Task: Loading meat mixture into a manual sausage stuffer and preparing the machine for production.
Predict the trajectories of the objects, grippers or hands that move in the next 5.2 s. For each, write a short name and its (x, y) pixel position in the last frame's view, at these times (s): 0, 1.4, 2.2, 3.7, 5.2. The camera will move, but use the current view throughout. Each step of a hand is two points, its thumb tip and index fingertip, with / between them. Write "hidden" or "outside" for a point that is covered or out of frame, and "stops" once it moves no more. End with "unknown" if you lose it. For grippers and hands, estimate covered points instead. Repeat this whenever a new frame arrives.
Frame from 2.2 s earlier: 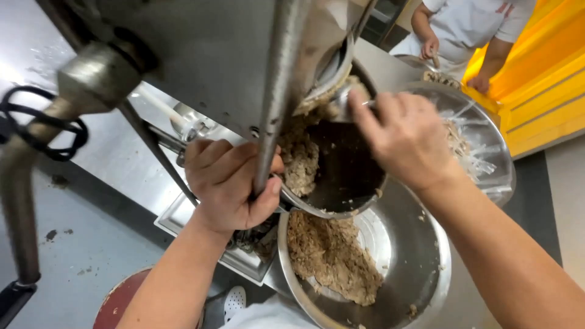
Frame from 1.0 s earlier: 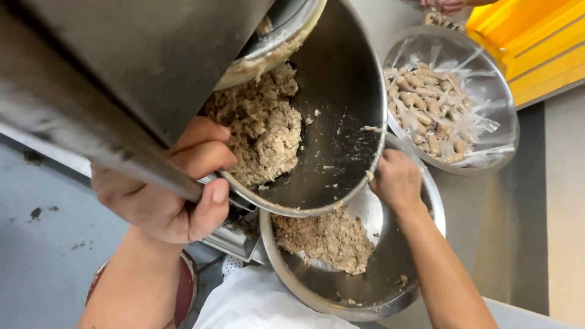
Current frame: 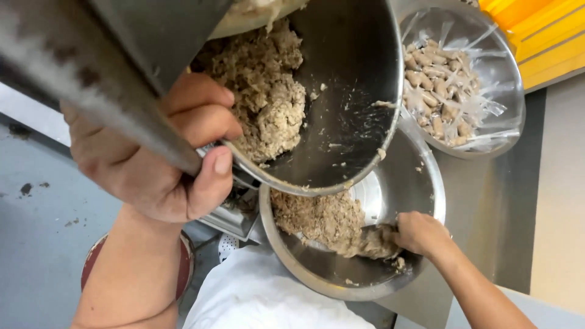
metal scoop: (377, 241) (333, 222) (397, 181) (352, 189) (467, 156)
left hand: (216, 146)/(230, 127) (218, 143)/(233, 127) (215, 142)/(234, 132) (227, 139)/(243, 131) (222, 145)/(238, 135)
right hand: (389, 236)/(406, 236) (313, 229)/(319, 213) (409, 219)/(401, 213) (362, 198)/(369, 188) (490, 214)/(479, 208)

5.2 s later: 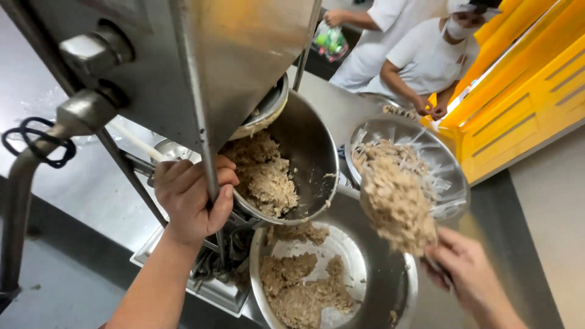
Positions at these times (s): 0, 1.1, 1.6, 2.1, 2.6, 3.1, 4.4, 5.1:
metal scoop: (399, 208) (381, 249) (354, 272) (307, 305) (341, 272) (277, 156) (342, 238) (290, 254)
left hand: (225, 180)/(233, 183) (232, 180)/(240, 185) (230, 179)/(235, 181) (229, 186)/(226, 183) (227, 183)/(235, 187) (237, 186)/(238, 182) (235, 186)/(240, 182) (232, 178)/(239, 184)
right hand: (426, 250)/(418, 248) (395, 260)/(400, 242) (375, 277)/(371, 270) (321, 315)/(319, 294) (364, 281)/(377, 285) (308, 167)/(289, 142) (351, 248)/(360, 243) (308, 252)/(296, 238)

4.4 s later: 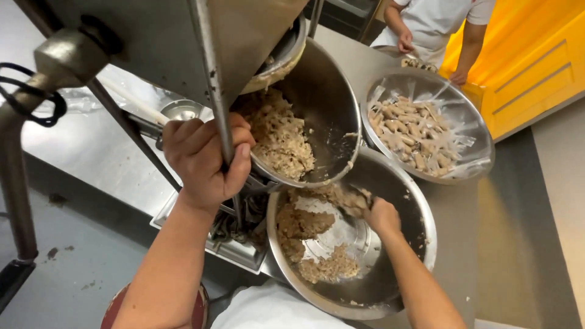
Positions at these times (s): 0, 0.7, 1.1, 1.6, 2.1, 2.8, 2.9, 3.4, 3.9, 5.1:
metal scoop: (355, 200) (303, 216) (304, 210) (304, 213) (344, 225) (334, 242) (320, 220) (353, 237) (405, 211) (356, 239)
left hand: (245, 147)/(251, 142) (242, 137)/(250, 145) (240, 139)/(248, 145) stops
right hand: (364, 210)/(374, 205) (321, 214)/(309, 201) (330, 204)/(319, 204) (317, 212)/(310, 201) (359, 226)/(362, 221) (353, 225)/(341, 225) (352, 207)/(329, 201) (385, 255)/(382, 234) (432, 220)/(423, 212) (381, 244)/(384, 240)

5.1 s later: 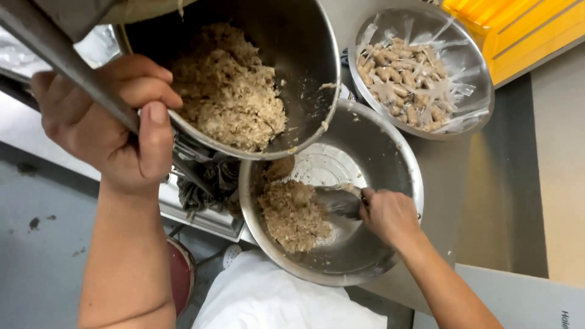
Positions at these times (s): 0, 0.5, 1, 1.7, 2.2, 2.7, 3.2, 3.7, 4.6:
metal scoop: (340, 201) (331, 155) (324, 174) (293, 209) (389, 179) (404, 41) (342, 188) (317, 228) (311, 35)
left hand: (147, 100)/(180, 101) (145, 99)/(179, 108) (148, 101)/(181, 106) (154, 98)/(180, 103) (147, 100)/(175, 109) (141, 108)/(177, 105) (158, 98)/(186, 103) stops
right hand: (366, 206)/(369, 201) (352, 158)/(352, 151) (346, 178)/(338, 163) (302, 216)/(300, 208) (421, 213)/(410, 188) (434, 102)/(468, 38) (363, 195)/(367, 187) (331, 245)/(328, 221) (366, 71)/(358, 18)

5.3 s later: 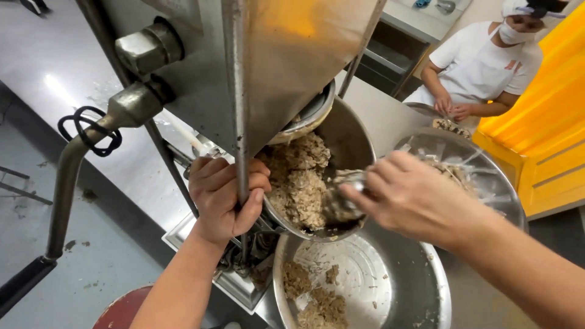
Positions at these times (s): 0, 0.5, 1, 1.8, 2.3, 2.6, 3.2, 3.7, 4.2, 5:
metal scoop: (344, 197) (292, 154) (442, 229) (349, 324) (336, 321) (428, 288) (311, 146) (396, 254) (318, 284) (411, 195)
left hand: (262, 191)/(268, 189) (260, 192)/(265, 188) (258, 183)/(267, 191) (255, 183)/(260, 183) (255, 189)/(262, 189) (257, 184)/(266, 190) (269, 189)/(273, 186) (263, 179)/(272, 186) stops
right hand: (377, 194)/(356, 189) (312, 151)/(308, 150) (487, 264)/(475, 222) outside/(365, 309) outside/(344, 313) (457, 304)/(446, 271) (328, 143)/(323, 143) (412, 278)/(418, 263) (331, 298)/(336, 281) (445, 225)/(435, 218)

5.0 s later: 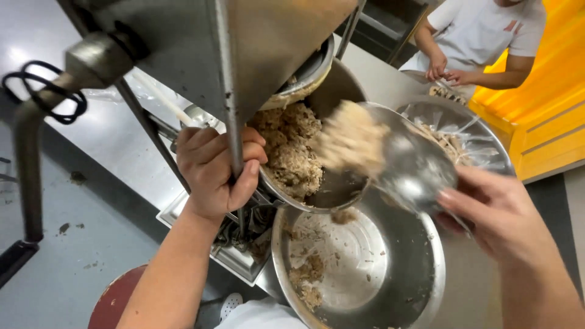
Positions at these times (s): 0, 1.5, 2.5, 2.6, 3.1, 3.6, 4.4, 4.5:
metal scoop: (407, 166) hidden (333, 280) (349, 274) (346, 292) (368, 279) (322, 267) (343, 268)
left hand: (251, 155)/(259, 162) (250, 154)/(259, 159) (245, 157)/(253, 159) (244, 156)/(253, 158) (245, 153)/(254, 155) (245, 149)/(252, 155) (240, 157)/(249, 162) (247, 152)/(248, 148)
right hand: (441, 195)/(431, 188) (341, 227)/(342, 226) (337, 286)/(334, 270) (360, 262)/(355, 256) (383, 286)/(362, 274) (398, 290)/(387, 267) (342, 278)/(336, 272) (369, 279)/(361, 280)

